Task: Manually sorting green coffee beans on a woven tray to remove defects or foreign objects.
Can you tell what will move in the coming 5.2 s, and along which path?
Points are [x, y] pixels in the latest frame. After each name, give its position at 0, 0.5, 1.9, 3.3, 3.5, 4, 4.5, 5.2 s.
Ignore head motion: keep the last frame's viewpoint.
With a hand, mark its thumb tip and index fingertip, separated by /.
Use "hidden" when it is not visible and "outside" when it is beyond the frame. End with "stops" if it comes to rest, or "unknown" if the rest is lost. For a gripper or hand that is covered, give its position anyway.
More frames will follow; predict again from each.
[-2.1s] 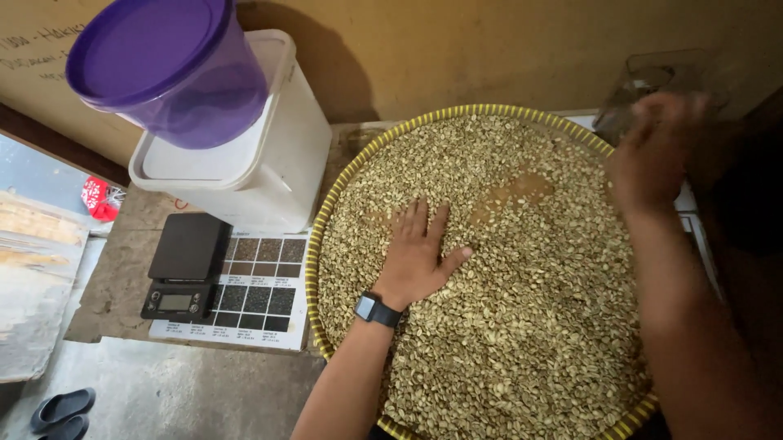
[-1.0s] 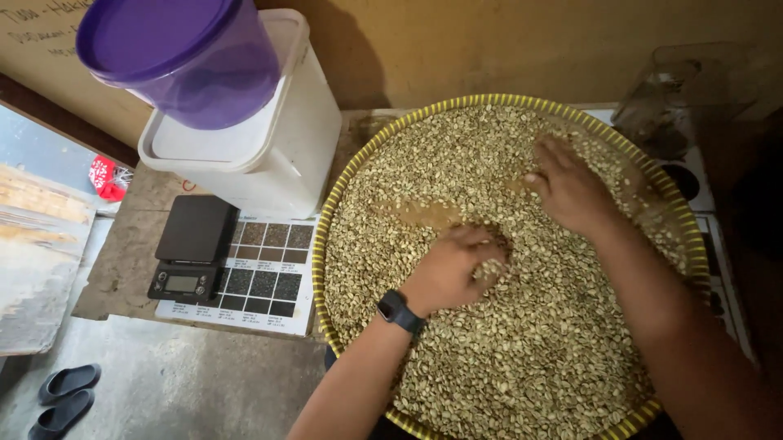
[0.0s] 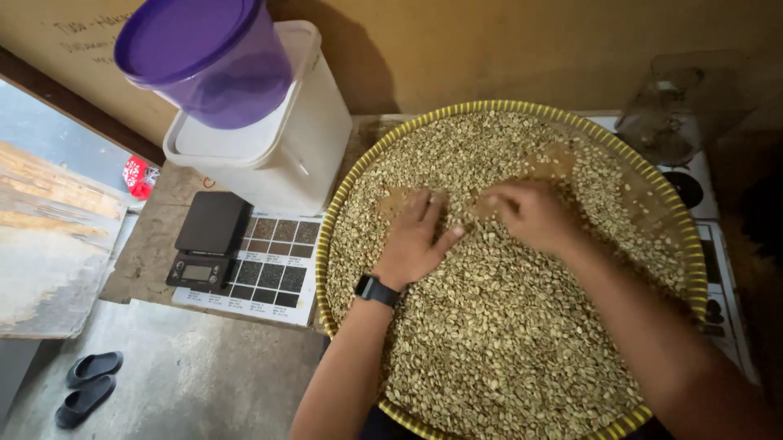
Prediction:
left hand: [464, 230]/[442, 194] [533, 301]/[539, 263] [551, 338]/[571, 312] [460, 206]/[458, 174] stops
right hand: [496, 198]/[484, 192] [547, 173]/[541, 165] [557, 175]/[550, 167] [538, 254]/[528, 254] [547, 264]/[528, 262] [549, 259]/[540, 261] [614, 153]/[608, 151] [538, 265]/[528, 258]

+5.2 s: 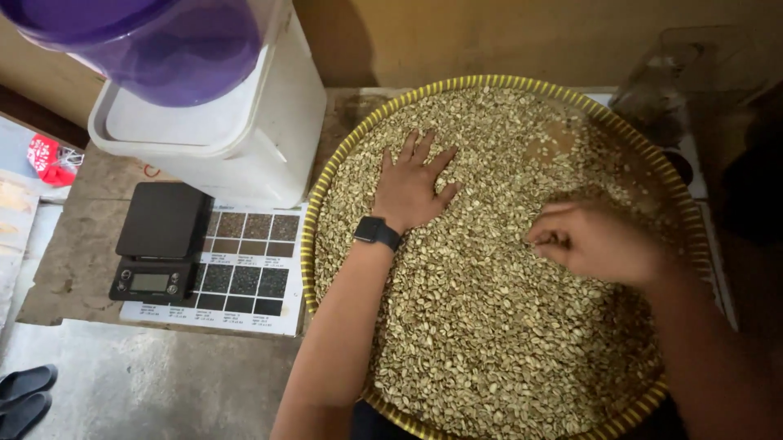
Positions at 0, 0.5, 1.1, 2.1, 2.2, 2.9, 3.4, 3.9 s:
right hand: [543, 248]/[531, 240] [531, 250]/[528, 243] [533, 247]/[532, 245] [730, 62]/[730, 58] [744, 58]/[736, 53] [700, 76]/[716, 57] [567, 238]/[549, 228] [560, 240]/[547, 229]

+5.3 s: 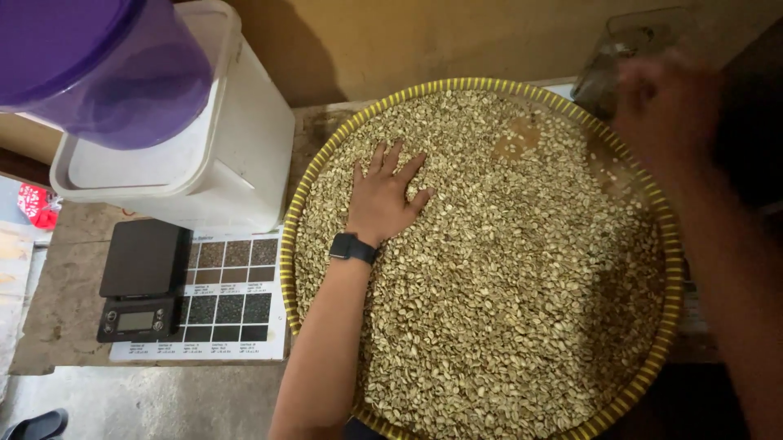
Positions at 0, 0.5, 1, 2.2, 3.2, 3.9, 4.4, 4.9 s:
single coffee bean: hidden hidden hidden [507, 218] [520, 207] hidden hidden hidden
right hand: [629, 86]/[624, 80] [523, 215]/[516, 211] [520, 217]/[522, 213] [516, 223]/[517, 219] [529, 210]/[523, 204] [674, 54]/[662, 52] [523, 214]/[516, 201] [514, 209]/[514, 208]

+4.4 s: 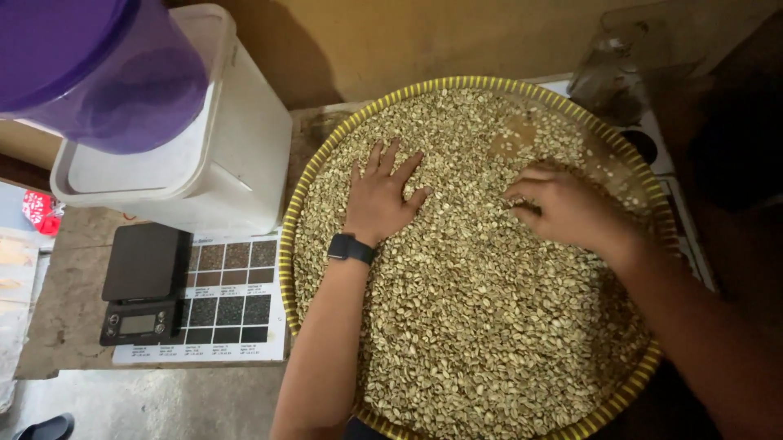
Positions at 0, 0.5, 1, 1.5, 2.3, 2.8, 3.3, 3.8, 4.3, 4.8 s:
left hand: [427, 186]/[420, 155] [428, 186]/[420, 154] [430, 186]/[422, 154] [468, 216]/[455, 170] [514, 293]/[524, 288] [393, 193]/[385, 164] [491, 249]/[472, 189] [532, 313]/[543, 269] [470, 224]/[480, 221] [400, 181]/[380, 147]
right hand: [516, 212]/[510, 199] [508, 207]/[509, 206] [555, 145]/[558, 143] [640, 64]/[639, 61] [520, 188]/[526, 169] [510, 202]/[503, 171] [501, 203]/[489, 182] [500, 197]/[493, 184] [513, 199]/[505, 187] [513, 190]/[509, 154]

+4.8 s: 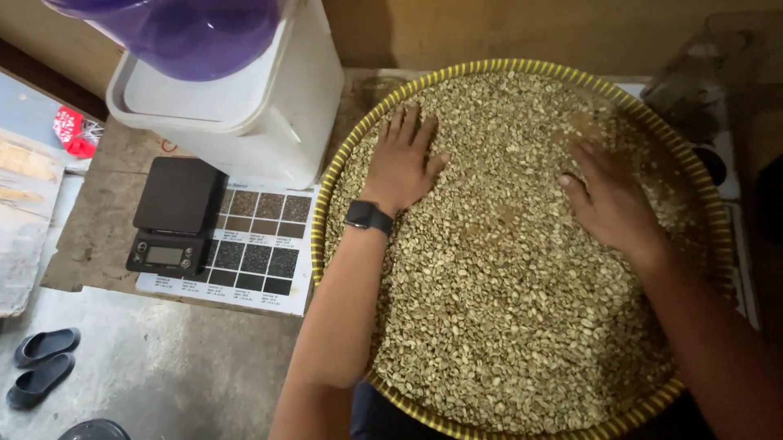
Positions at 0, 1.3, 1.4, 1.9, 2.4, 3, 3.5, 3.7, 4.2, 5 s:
single coffee bean: hidden [522, 261] [522, 261] [548, 222] hidden hidden hidden hidden hidden hidden
right hand: [566, 181]/[570, 144] [533, 264]/[527, 260] [536, 264]/[525, 261] [561, 214]/[559, 220] [781, 60]/[770, 61] [548, 253]/[539, 254] [532, 281]/[527, 277] [531, 277]/[529, 278] [627, 177]/[627, 176] [630, 142]/[637, 136]

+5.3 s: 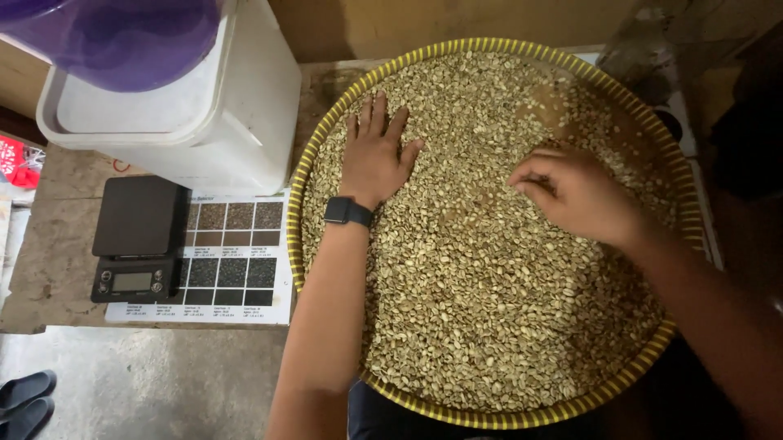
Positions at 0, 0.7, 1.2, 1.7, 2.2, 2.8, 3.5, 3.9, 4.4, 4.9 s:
single coffee bean: hidden hidden hidden hidden hidden [444, 220] [447, 219] [455, 210] [470, 196] [488, 180]
left hand: [421, 139]/[404, 109] [422, 141]/[404, 112] [421, 142]/[403, 108] [420, 143]/[403, 109] [421, 176]/[428, 177] [436, 214]/[441, 215] [440, 217]/[444, 216] [447, 210]/[450, 208] [466, 190]/[462, 188] [487, 181]/[484, 177]
right hand: [524, 186]/[515, 182] [480, 214]/[480, 217] [478, 214]/[468, 214] [472, 213]/[467, 213] [468, 212]/[474, 213] [465, 212]/[472, 212] [467, 211]/[472, 213] [575, 109]/[577, 99] [609, 78]/[598, 84] [500, 176]/[494, 181]

